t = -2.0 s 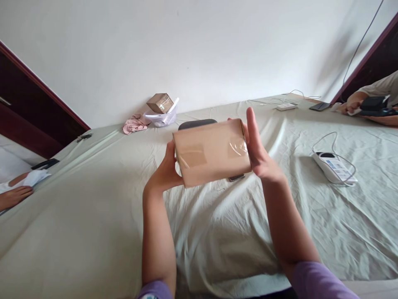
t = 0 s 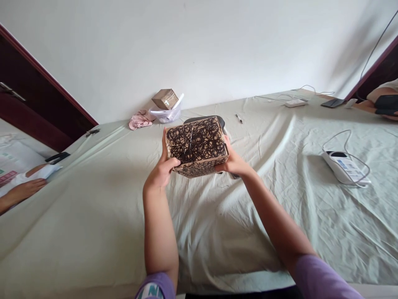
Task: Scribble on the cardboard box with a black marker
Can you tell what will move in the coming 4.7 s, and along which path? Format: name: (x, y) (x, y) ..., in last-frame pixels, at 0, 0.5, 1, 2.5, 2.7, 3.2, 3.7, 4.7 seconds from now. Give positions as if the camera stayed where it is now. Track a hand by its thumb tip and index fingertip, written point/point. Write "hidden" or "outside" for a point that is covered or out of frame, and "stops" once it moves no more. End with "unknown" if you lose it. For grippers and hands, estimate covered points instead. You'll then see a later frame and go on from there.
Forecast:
scribbled cardboard box: (197, 146) (197, 149) (194, 158) (196, 161) (195, 160) (191, 160) (191, 159) (188, 158)
black marker: hidden hidden hidden hidden hidden (220, 153) (223, 158) (225, 143)
left hand: (181, 160)/(171, 126) (182, 161)/(166, 126) (184, 170)/(168, 132) (188, 164)/(172, 131) (188, 164)/(172, 131) (182, 160)/(166, 133) (179, 155)/(163, 136) (172, 148)/(163, 139)
right hand: (214, 169)/(210, 129) (213, 168)/(210, 131) (213, 170)/(201, 151) (216, 151)/(217, 153) (215, 150)/(215, 152) (219, 151)/(222, 160) (223, 164)/(220, 159) (221, 153)/(210, 157)

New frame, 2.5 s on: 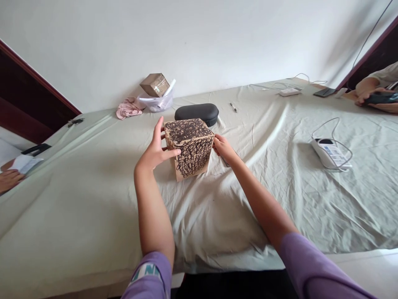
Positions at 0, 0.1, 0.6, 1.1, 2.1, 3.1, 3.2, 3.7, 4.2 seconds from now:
scribbled cardboard box: (189, 148) (187, 148) (184, 148) (183, 147) (181, 146) stops
black marker: hidden hidden (214, 141) (217, 146) (219, 128) (217, 152) (216, 152) (214, 154) (212, 155)
black marker cap: hidden hidden hidden hidden (232, 111) (227, 149) (226, 150) (223, 152) (221, 153)
left hand: (181, 151)/(162, 116) (180, 151)/(162, 116) (175, 147)/(156, 119) (170, 142)/(153, 123) (163, 135)/(153, 126) (162, 131)/(164, 135) (162, 131)/(164, 135) (162, 133)/(163, 139) (162, 134)/(163, 139)
right hand: (209, 139)/(210, 140) (209, 137)/(208, 139) (213, 139)/(215, 148) (216, 152)/(214, 147) (214, 138)/(203, 143) (199, 154)/(202, 157) (199, 154)/(202, 158) (198, 156)/(200, 158) (195, 157)/(199, 159)

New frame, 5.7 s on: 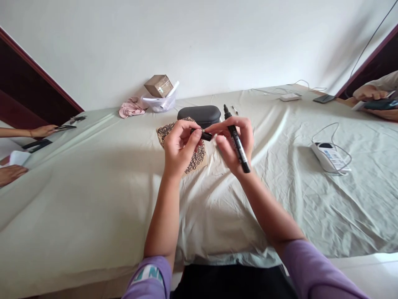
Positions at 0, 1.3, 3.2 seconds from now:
scribbled cardboard box: (183, 149) (184, 147) (215, 129)
black marker: (237, 141) (218, 130) (217, 160)
black marker cap: (206, 136) (210, 128) hidden
left hand: (203, 129)/(200, 131) (179, 151)/(151, 120) unknown
right hand: (224, 130)/(226, 126) (219, 128)/(218, 129) (257, 108)/(243, 105)

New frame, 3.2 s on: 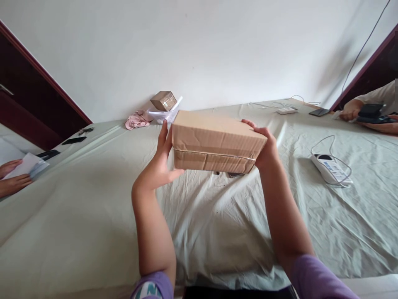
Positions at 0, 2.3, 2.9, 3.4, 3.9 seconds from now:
scribbled cardboard box: (216, 143) (207, 147) (226, 134) (215, 138) (210, 136)
right hand: (254, 125)/(242, 121) (250, 172)/(233, 111) (254, 149)/(253, 106) (228, 169)/(239, 110) (222, 167)/(243, 108)

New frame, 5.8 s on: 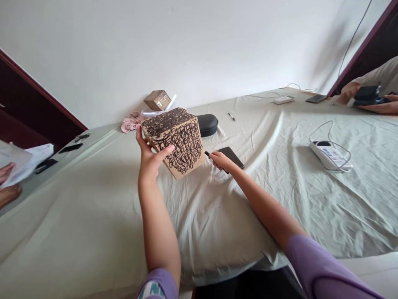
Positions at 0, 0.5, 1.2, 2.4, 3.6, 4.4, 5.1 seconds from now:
scribbled cardboard box: (176, 142) (180, 153) (184, 155) (183, 156) (191, 159) (191, 159) (184, 155)
black marker: (215, 161) (219, 169) (222, 154) (223, 152) hidden hidden (212, 164)
black marker cap: (208, 154) (213, 166) (205, 150) (206, 152) (196, 143) (209, 144) (207, 159)
left hand: (174, 147)/(144, 123) (169, 146)/(158, 141) (173, 144)/(166, 143) (172, 149)/(160, 142) (190, 140)/(186, 142) (205, 141)/(210, 140) (183, 161)/(166, 138)
right hand: (208, 155)/(210, 159) (212, 167)/(206, 162) (208, 146)/(205, 148) (209, 149)/(206, 152) (228, 137)/(213, 136) (216, 134)/(220, 142) (211, 163)/(207, 162)

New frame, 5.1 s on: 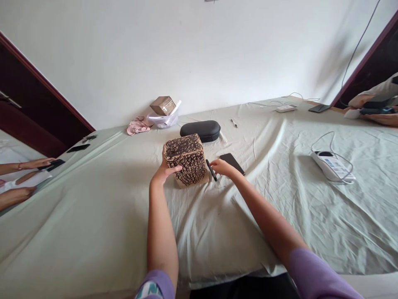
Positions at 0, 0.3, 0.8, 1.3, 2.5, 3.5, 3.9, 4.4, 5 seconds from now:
scribbled cardboard box: (185, 159) (188, 160) (186, 146) (201, 150) (209, 131) (216, 147) (232, 148) (220, 146) (218, 140)
left hand: (184, 166)/(169, 143) (176, 158)/(165, 140) (170, 159)/(149, 132) (183, 173)/(152, 128) (178, 152)/(176, 128) (206, 168)/(188, 132) (208, 159)/(202, 136) (211, 167)/(173, 124) (194, 160)/(184, 127)
right hand: (212, 168)/(208, 167) (208, 179)/(201, 155) (208, 166)/(215, 132) (227, 168)/(245, 106) (260, 131)/(266, 100) (273, 146)/(235, 110) (256, 128)/(238, 122) (240, 166)/(228, 123) (229, 173)/(236, 111)

